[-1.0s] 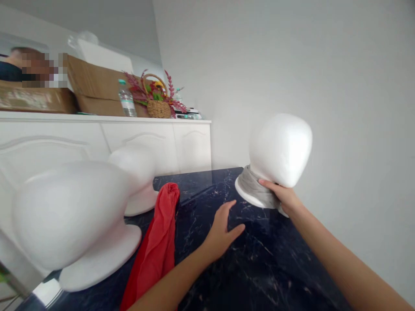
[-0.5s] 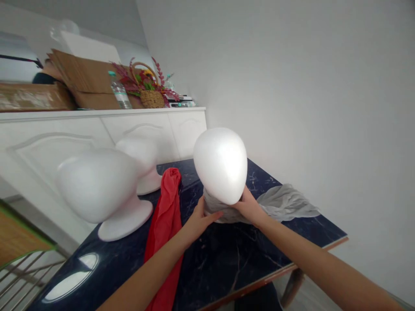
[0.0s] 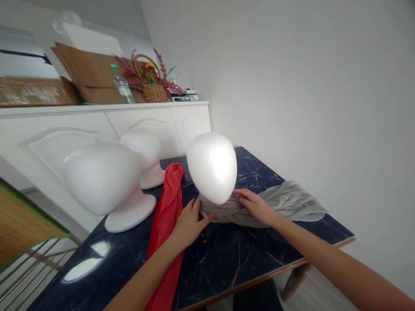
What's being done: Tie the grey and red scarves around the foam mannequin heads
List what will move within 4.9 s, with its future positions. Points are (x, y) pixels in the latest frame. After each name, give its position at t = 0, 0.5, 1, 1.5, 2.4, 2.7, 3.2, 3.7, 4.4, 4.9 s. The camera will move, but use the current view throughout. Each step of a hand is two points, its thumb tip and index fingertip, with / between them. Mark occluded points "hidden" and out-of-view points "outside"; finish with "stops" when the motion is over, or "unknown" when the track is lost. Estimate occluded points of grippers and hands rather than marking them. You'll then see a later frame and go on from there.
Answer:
white foam mannequin head: (213, 173) (213, 172) (213, 172) (213, 172) (213, 172) (213, 172) (213, 172) (213, 172) (219, 171) (32, 226)
grey scarf: (269, 207) (266, 211) (253, 213) (252, 218) (225, 240) (225, 239) (225, 211) (236, 203) (251, 193) (241, 201)
left hand: (210, 215)/(206, 199) (228, 214)/(232, 203) (205, 233)/(215, 230) (221, 221)/(224, 217) (208, 236)/(218, 220) (205, 232)/(212, 227) (190, 231)/(195, 228) (208, 209)/(195, 187) (231, 196)/(213, 179) (118, 266)/(95, 237)
right hand: (241, 199)/(231, 192) (240, 199)/(233, 200) (242, 188)/(236, 190) (245, 198)/(237, 199) (239, 186)/(249, 199) (242, 198)/(245, 197) (251, 171)/(244, 166) unknown

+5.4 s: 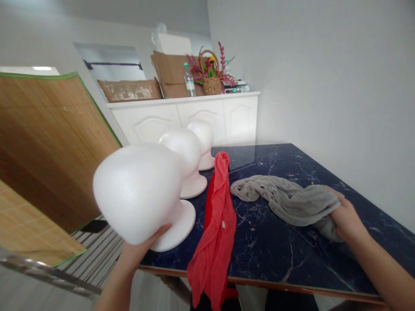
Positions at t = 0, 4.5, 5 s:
white foam mannequin head: (143, 197) (148, 204) (130, 213)
grey scarf: (293, 201) (208, 221) (208, 221)
left hand: (167, 221)/(147, 205) (168, 229)/(149, 219) (159, 237)/(135, 229)

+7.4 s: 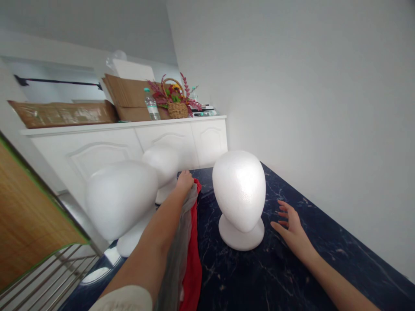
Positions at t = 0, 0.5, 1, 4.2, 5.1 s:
grey scarf: hidden (171, 250) (164, 264) (204, 191) (202, 218)

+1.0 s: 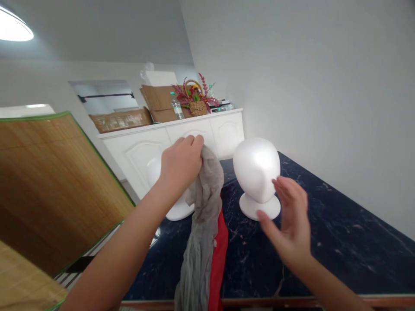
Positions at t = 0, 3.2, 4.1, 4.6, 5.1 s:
grey scarf: (203, 216) (225, 177) (225, 197) (228, 199) (232, 209)

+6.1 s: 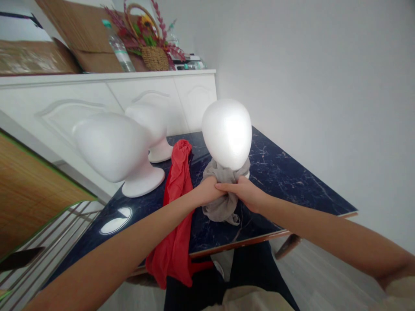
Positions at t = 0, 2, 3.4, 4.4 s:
grey scarf: (224, 190) hidden (243, 212) (249, 207)
right hand: (219, 186)/(216, 181) (254, 167)/(254, 162) outside (291, 286)/(285, 277)

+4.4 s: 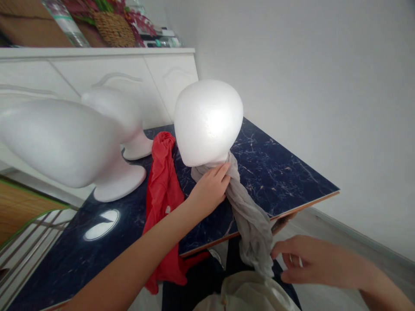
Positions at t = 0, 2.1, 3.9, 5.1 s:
white foam mannequin head: (209, 128) (233, 100) (232, 87) (232, 87)
grey scarf: (240, 199) (267, 145) (224, 128) hidden
red scarf: (163, 203) (163, 203) (163, 203) (159, 189)
white foam mannequin head: (68, 149) (68, 149) (76, 156) (218, 134)
left hand: (225, 189)/(230, 177) (241, 126)/(221, 114) (97, 194)/(77, 187) (165, 138)/(170, 134)
right hand: (284, 271)/(278, 261) (248, 135)/(251, 123) (120, 178)/(115, 166) (219, 159)/(220, 142)

